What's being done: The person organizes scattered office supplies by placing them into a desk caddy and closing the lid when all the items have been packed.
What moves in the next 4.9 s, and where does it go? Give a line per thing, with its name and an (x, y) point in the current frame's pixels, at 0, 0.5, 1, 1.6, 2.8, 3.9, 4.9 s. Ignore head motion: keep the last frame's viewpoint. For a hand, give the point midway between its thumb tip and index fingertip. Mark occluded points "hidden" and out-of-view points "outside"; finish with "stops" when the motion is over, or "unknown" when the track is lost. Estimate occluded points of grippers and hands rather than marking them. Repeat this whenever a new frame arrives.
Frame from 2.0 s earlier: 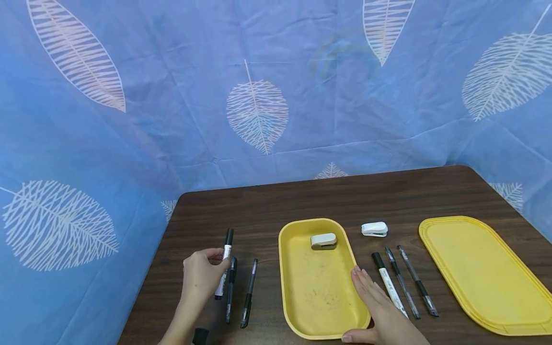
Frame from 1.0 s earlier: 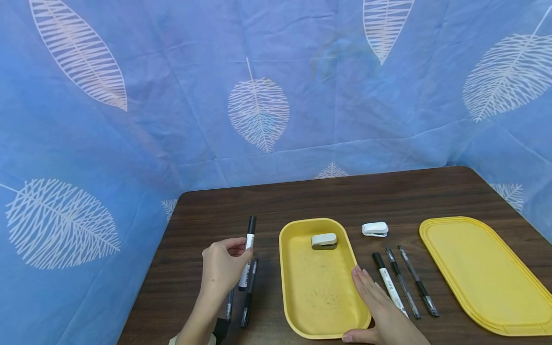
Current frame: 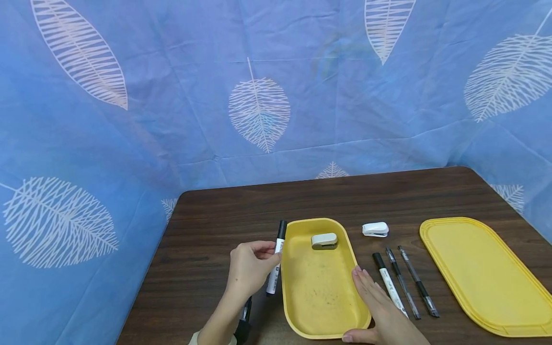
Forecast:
white marker with black cap: (277, 258) (283, 259) (292, 264) (305, 266) (332, 282) (341, 292) (343, 296)
left hand: (284, 251) (291, 252) (301, 254) (313, 257) (341, 275) (349, 285) (351, 290)

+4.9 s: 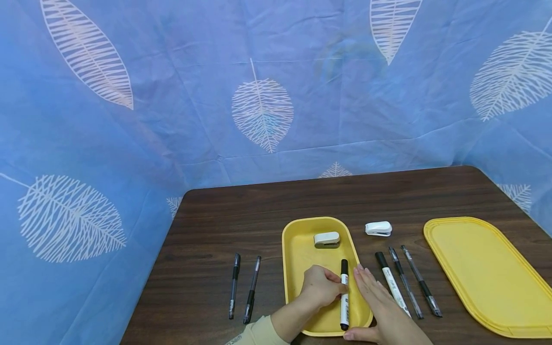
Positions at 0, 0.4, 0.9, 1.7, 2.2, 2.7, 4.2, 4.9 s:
left hand: (352, 289) (354, 290) (355, 291) (352, 286) (346, 276) (341, 264) (311, 229) (259, 215)

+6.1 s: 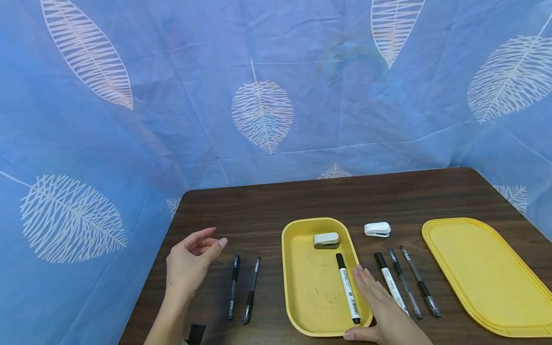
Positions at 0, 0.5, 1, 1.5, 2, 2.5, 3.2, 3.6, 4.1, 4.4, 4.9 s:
left hand: (227, 234) (229, 244) (230, 254) (234, 264) (235, 269) (235, 271) (235, 274) (236, 275) (238, 278) stops

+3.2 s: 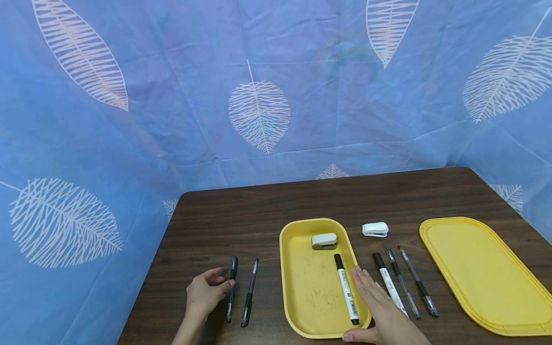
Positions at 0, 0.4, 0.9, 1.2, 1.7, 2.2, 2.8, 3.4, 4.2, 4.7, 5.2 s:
black gel pen with clear barrel: (232, 288) (232, 288) (232, 289) (232, 289) (232, 289) (231, 288) (231, 281) (237, 271) (258, 261) (267, 258) (278, 258)
left hand: (233, 276) (234, 277) (235, 280) (235, 281) (236, 284) (236, 284) (236, 276) (243, 266) (263, 256) (273, 252) (283, 251)

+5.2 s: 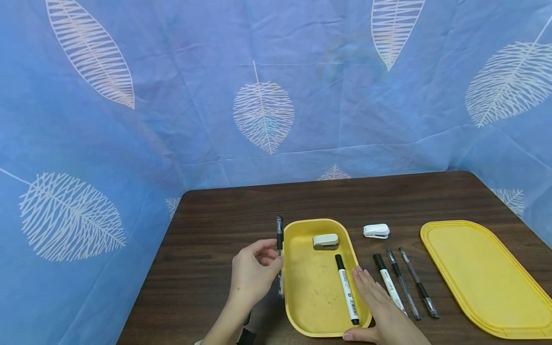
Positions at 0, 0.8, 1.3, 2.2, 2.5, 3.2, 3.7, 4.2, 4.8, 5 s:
black gel pen with clear barrel: (280, 256) (293, 258) (300, 261) (313, 266) (316, 268) (319, 272) (324, 276) (326, 279) (329, 284) (330, 285)
left hand: (286, 250) (298, 250) (306, 253) (319, 259) (321, 261) (325, 265) (330, 268) (331, 271) (336, 277) (337, 278)

